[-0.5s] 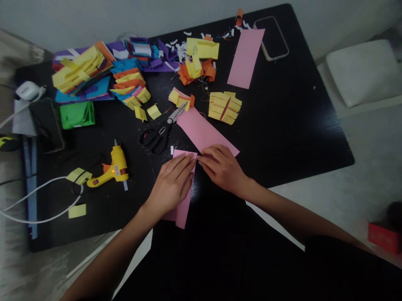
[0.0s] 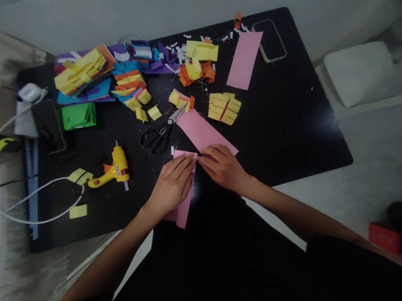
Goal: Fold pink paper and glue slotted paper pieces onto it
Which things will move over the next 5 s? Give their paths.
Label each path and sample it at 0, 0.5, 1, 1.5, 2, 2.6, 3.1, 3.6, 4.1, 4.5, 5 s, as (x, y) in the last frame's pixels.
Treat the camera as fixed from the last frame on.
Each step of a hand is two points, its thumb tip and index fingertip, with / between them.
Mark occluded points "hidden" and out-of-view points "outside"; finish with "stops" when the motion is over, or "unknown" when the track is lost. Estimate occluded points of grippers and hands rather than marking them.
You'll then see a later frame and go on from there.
pink paper with lengthwise folds: (183, 191) (182, 192) (183, 189) (181, 186) (179, 169) stops
left hand: (192, 175)/(200, 160) (192, 175)/(197, 162) (178, 192)/(188, 181) (185, 219)/(184, 195) (162, 195)/(164, 183) (165, 193)/(165, 179) (159, 189)/(166, 179) (155, 187)/(165, 180) (160, 192)/(168, 179) (162, 193)/(170, 180) (158, 189)/(157, 181)
right hand: (202, 161)/(195, 161) (202, 161)/(193, 157) (202, 160)/(195, 156) (196, 164)/(184, 167) (199, 177)/(198, 173) (175, 179)/(166, 178) (171, 181)/(169, 184) (174, 179)/(170, 184) (177, 180)/(162, 174) (179, 180)/(171, 170) (203, 176)/(197, 167)

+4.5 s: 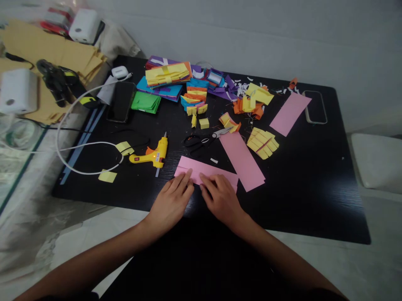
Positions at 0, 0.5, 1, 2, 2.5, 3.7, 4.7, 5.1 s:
pink paper with lengthwise folds: (206, 174) (206, 176) (207, 176) (212, 191) (208, 187) (225, 180) (229, 153) (227, 147)
left hand: (182, 192)/(192, 183) (182, 186)/(182, 179) (182, 186)/(182, 176) (192, 185)/(198, 185) (193, 168)/(191, 160) (227, 151)/(222, 130) (236, 90)/(232, 116) (262, 117)/(243, 124)
right hand: (202, 186)/(198, 175) (224, 192)/(221, 181) (234, 194)/(234, 185) (233, 187)/(225, 185) (229, 186)/(224, 176) (234, 155)/(228, 134) (266, 99)/(256, 115) (254, 107)/(252, 115)

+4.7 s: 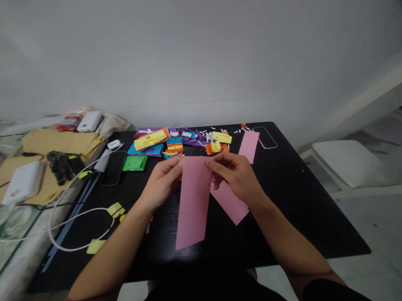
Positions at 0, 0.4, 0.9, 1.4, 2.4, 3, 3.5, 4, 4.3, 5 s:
pink paper with lengthwise folds: (194, 199) (192, 195) (186, 202) (183, 202) (180, 208) (177, 210) (179, 208) (186, 203) (182, 203) (191, 196)
left hand: (187, 160)/(195, 169) (205, 173)/(203, 173) (201, 169)/(196, 176) (202, 172)/(196, 178) (202, 173)/(197, 179) (202, 176)/(197, 181) (201, 174)/(197, 181) (194, 167)/(191, 181) (194, 169)/(193, 177) (201, 177)/(199, 184)
right hand: (204, 162)/(208, 167) (198, 168)/(205, 168) (204, 170)/(202, 169) (200, 173)/(200, 171) (200, 179)/(201, 173) (199, 184)/(201, 175) (197, 182)/(203, 180) (201, 176)/(206, 176) (201, 175)/(207, 175) (208, 160)/(211, 164)

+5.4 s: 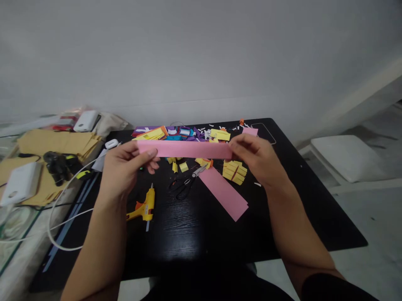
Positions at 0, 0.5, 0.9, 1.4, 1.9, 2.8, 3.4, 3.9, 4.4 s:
pink paper with lengthwise folds: (183, 150) (208, 188) (210, 191) (218, 199) (218, 200) (217, 199) (214, 194) (214, 189) (196, 202)
left hand: (158, 150)/(155, 153) (199, 174)/(192, 178) (201, 172)/(193, 178) (194, 177)/(193, 166) (196, 179)/(197, 172) (194, 175)/(193, 172) (189, 169)/(188, 174) (190, 170)/(189, 172) (177, 190)/(174, 198)
right hand: (227, 144)/(228, 151) (194, 168)/(193, 166) (195, 167)/(198, 166) (195, 168)/(196, 169) (191, 178)/(194, 178) (192, 177)/(195, 177) (202, 157)/(205, 179) (194, 172)/(195, 176) (208, 201)/(208, 205)

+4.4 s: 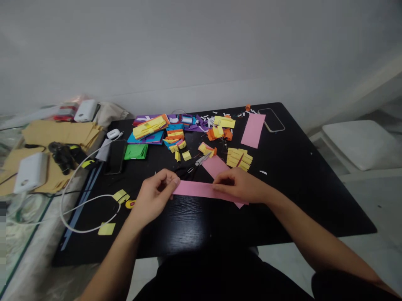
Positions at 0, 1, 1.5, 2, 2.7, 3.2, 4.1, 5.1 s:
pink paper with lengthwise folds: (199, 189) (201, 202) (200, 202) (200, 202) (203, 201) (199, 203) (201, 202) (214, 205)
flat pink paper sheets: (218, 169) (218, 169) (218, 169) (218, 169) (218, 169) (218, 169) (221, 176) (235, 185)
left hand: (179, 178)/(176, 186) (191, 208)/(198, 203) (193, 212)/(202, 208) (197, 214)/(204, 208) (190, 215)/(195, 206) (180, 218)/(183, 210) (175, 222)/(180, 209) (205, 207)/(206, 211)
right hand: (211, 188)/(211, 192) (213, 202)/(204, 206) (213, 207)/(206, 208) (212, 205)/(203, 199) (227, 201)/(224, 193) (195, 209)/(192, 199) (226, 197)/(228, 190) (221, 195)/(224, 191)

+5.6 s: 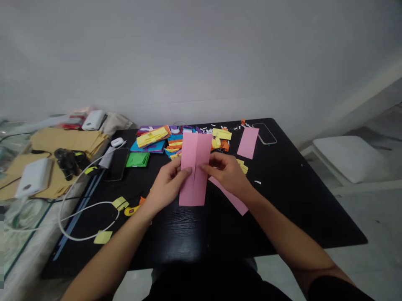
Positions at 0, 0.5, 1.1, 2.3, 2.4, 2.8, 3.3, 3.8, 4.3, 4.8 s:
pink paper with lengthwise folds: (195, 169) (183, 147) (193, 140) (187, 162) (189, 164) (193, 171) (193, 171) (184, 164) (180, 160) (181, 159)
left hand: (194, 167)/(196, 166) (189, 153)/(189, 158) (188, 152)/(190, 165) (178, 148)/(175, 140) (182, 152)/(181, 145) (189, 159)/(189, 151) (190, 158)/(187, 146) (172, 147)/(173, 151) (162, 143)/(165, 146) (161, 143)/(164, 147)
right hand: (196, 166)/(200, 166) (202, 153)/(197, 151) (199, 158)/(201, 156) (200, 159)/(193, 150) (199, 161)/(190, 150) (199, 163)/(191, 154) (201, 163)/(189, 155) (196, 165)/(198, 161) (203, 157)/(205, 153) (203, 155)/(209, 142)

